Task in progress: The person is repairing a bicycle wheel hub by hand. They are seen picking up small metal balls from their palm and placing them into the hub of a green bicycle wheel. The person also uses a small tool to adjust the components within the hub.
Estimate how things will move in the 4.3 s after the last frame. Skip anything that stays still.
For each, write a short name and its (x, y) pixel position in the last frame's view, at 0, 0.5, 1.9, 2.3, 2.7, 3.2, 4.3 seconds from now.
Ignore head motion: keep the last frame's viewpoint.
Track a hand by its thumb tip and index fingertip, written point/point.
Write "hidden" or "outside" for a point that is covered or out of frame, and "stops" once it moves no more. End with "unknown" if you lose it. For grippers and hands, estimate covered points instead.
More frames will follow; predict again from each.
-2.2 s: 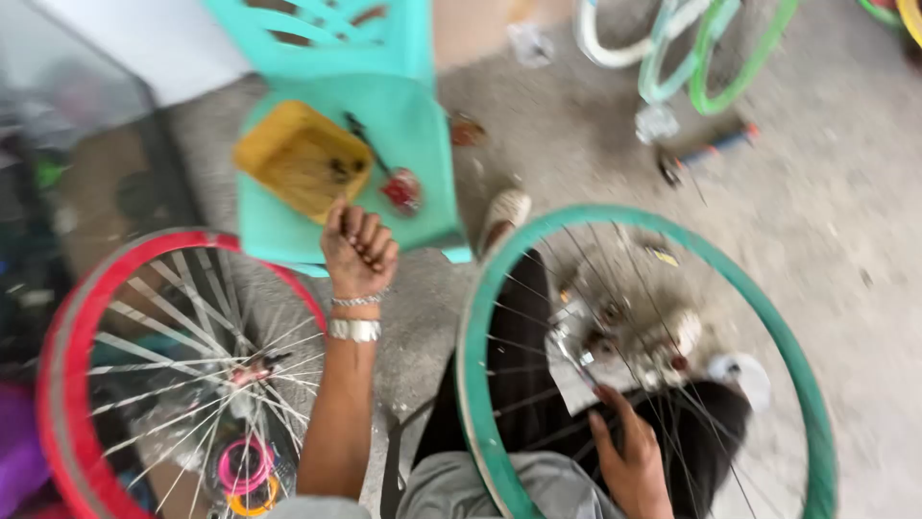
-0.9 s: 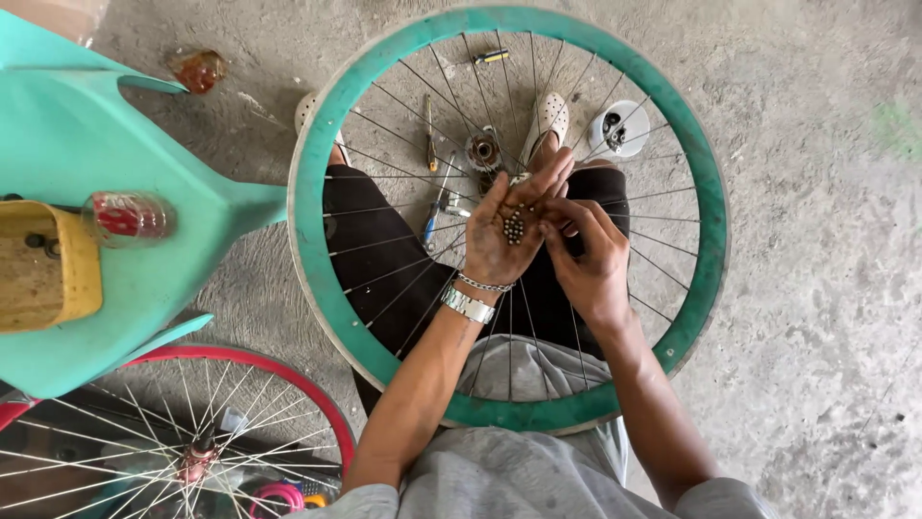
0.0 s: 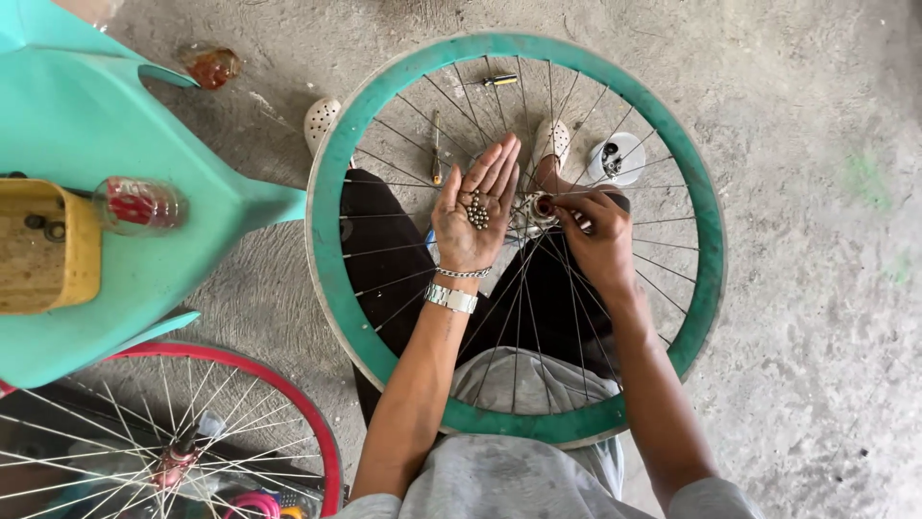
bunch of small metal ball bearings: (477, 213) (480, 214) (531, 238) (494, 219) (494, 219) (500, 221) (492, 221)
left hand: (454, 167)/(498, 145) (458, 167)/(501, 145) (514, 176)/(579, 171) (467, 169)/(526, 149) (466, 165)/(527, 149) (461, 169)/(536, 154) (445, 165)/(523, 149)
right hand: (551, 208)/(551, 200) (554, 228)/(541, 210) (549, 226)/(550, 212) (557, 209)/(554, 200) (564, 228)/(551, 211) (565, 213)/(555, 205) (554, 211)/(548, 198)

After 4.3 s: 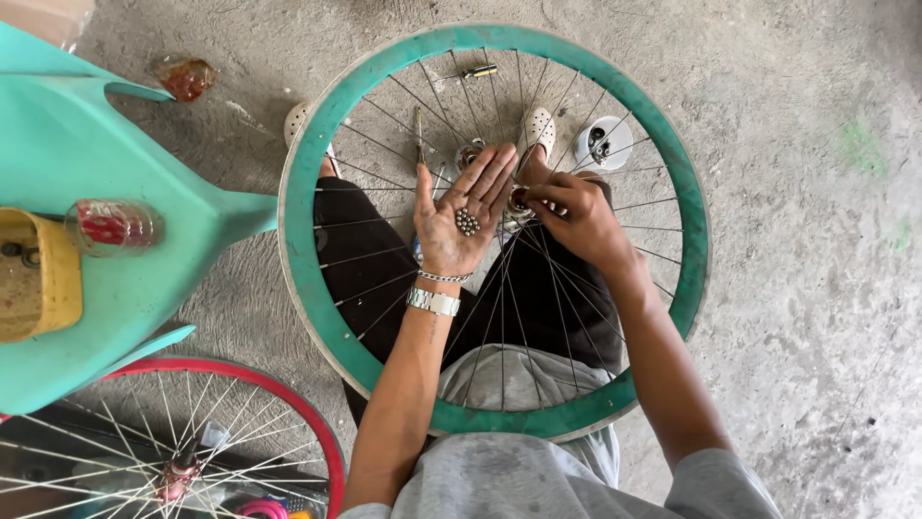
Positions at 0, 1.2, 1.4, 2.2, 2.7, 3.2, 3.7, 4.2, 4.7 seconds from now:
bunch of small metal ball bearings: (467, 222) (496, 237) (498, 241) (473, 228) (468, 226) (484, 231) (493, 238) (468, 226) (466, 227)
left hand: (415, 168)/(493, 147) (450, 173)/(537, 160) (454, 175)/(540, 164) (430, 169)/(501, 156) (424, 168)/(495, 152) (423, 174)/(513, 147) (445, 172)/(535, 157) (414, 169)/(496, 145) (413, 168)/(494, 145)
right hand: (532, 206)/(525, 194) (501, 235)/(503, 220) (507, 240)/(509, 222) (532, 202)/(533, 193) (545, 222)/(528, 206) (493, 239)/(492, 219) (501, 241)/(506, 225) (527, 198)/(522, 186) (543, 219)/(523, 206)

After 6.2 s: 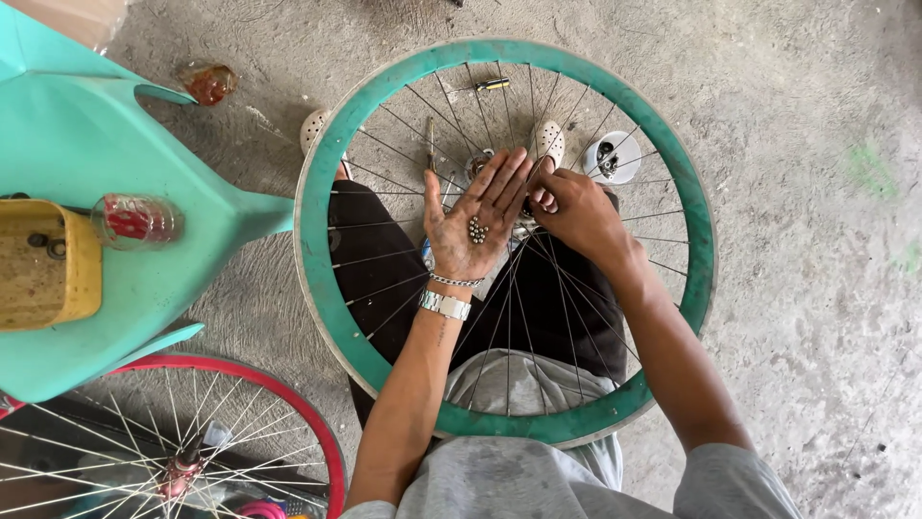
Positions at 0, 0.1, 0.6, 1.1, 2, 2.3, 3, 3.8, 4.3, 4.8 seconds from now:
left hand: (421, 177)/(505, 152) (423, 177)/(505, 153) (421, 176)/(504, 153) (423, 176)/(504, 154) (432, 177)/(522, 154) (417, 178)/(500, 152) (417, 176)/(500, 151) (427, 176)/(510, 153) (436, 179)/(525, 159) (419, 176)/(500, 152)
right hand: (527, 209)/(535, 192) (527, 210)/(534, 191) (528, 203)/(532, 191) (524, 206)/(529, 185) (498, 241)/(500, 225) (535, 205)/(540, 192) (528, 201)/(529, 185) (490, 239)/(489, 222) (500, 249)/(510, 228) (527, 207)/(531, 189)

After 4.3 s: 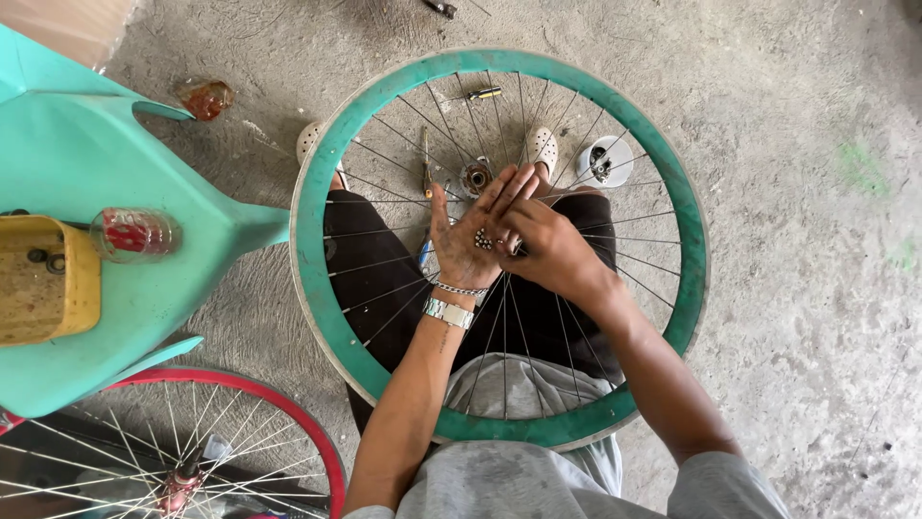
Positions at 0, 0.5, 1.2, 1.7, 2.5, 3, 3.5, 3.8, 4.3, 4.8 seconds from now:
bunch of small metal ball bearings: (483, 239) (464, 232) (463, 230) (471, 232) (457, 227) stops
left hand: (428, 187)/(514, 166) (411, 184)/(489, 159) (409, 183)/(490, 158) (417, 182)/(497, 157) (403, 183)/(482, 154) stops
right hand: (492, 254)/(502, 233) (519, 212)/(522, 194) (517, 206)/(519, 191) (482, 241)/(482, 224) (521, 214)/(528, 199) (516, 212)/(524, 206) (535, 219)/(527, 209) (524, 231)/(513, 210) (531, 242)/(516, 209) (539, 245)/(517, 212)

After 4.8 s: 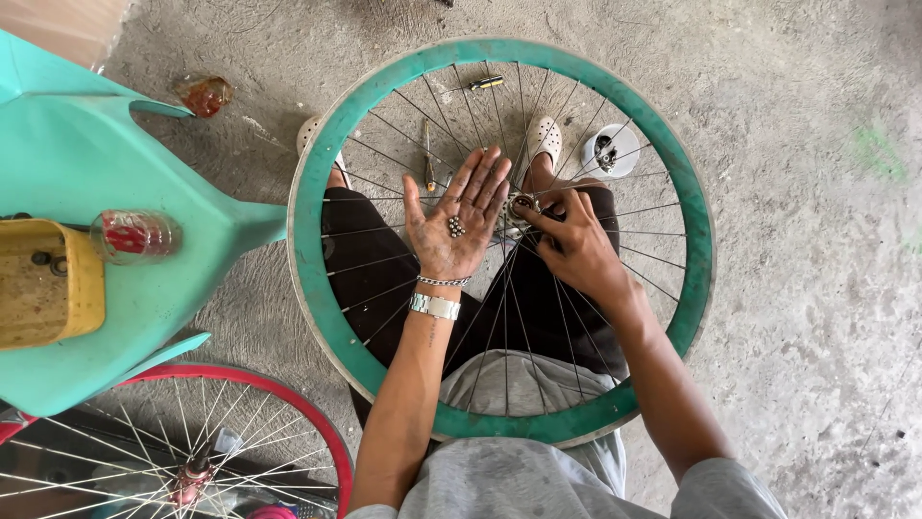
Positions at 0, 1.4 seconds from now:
right hand: (538, 243)/(515, 210) (572, 221)/(554, 191)

